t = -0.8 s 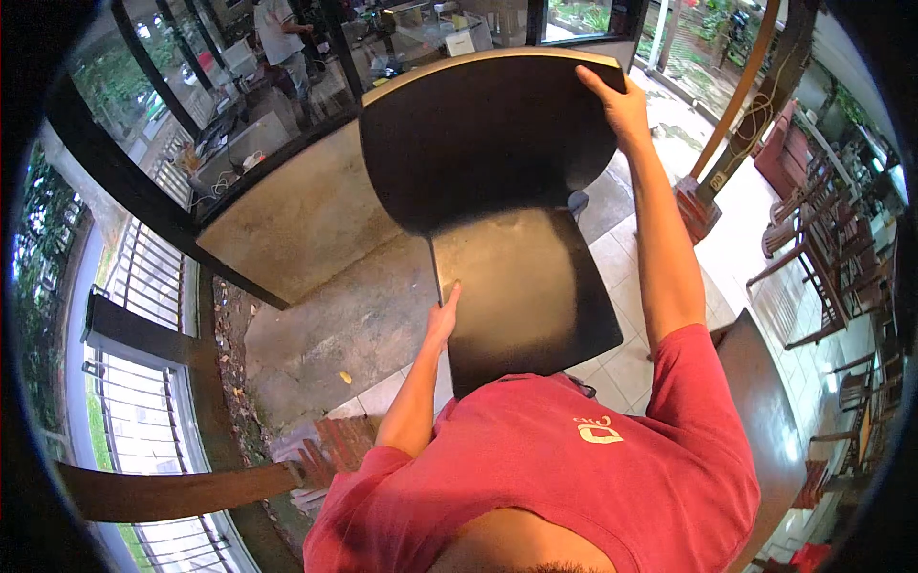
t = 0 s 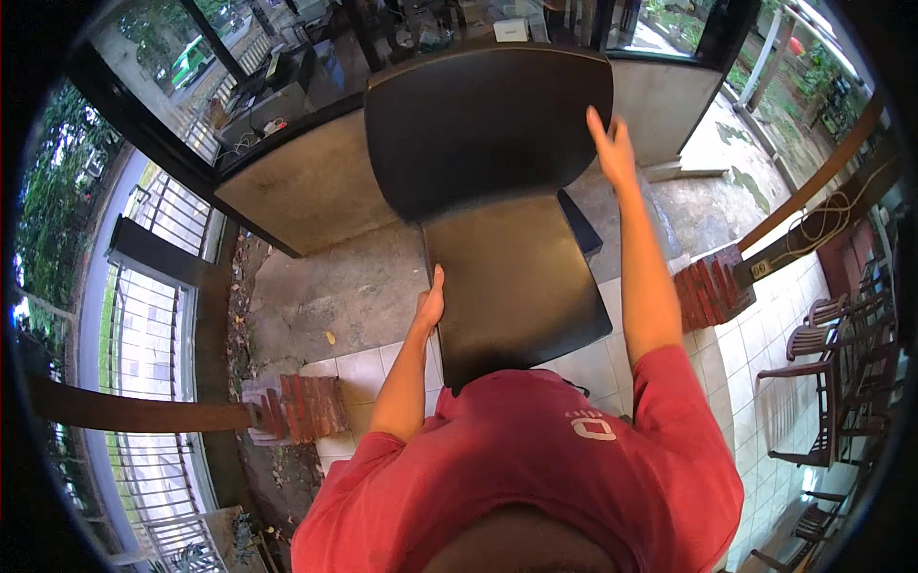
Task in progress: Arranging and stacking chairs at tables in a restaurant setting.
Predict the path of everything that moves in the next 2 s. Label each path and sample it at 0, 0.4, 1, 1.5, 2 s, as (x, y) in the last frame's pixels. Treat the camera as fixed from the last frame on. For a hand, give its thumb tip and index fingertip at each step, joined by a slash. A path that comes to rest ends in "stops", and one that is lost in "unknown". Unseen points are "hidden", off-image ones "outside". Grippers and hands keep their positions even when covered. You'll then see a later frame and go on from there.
black wooden chair: (492, 208) (484, 188) (511, 169) (531, 180) (526, 202)
left hand: (438, 269)/(439, 291) (438, 248)/(443, 275) (472, 227)/(474, 259) (502, 229)/(492, 261) (511, 254)/(500, 273)
right hand: (584, 124)/(606, 128) (560, 236)/(573, 245) (591, 204)/(606, 216) (602, 205)/(613, 219) (587, 217)/(599, 230)

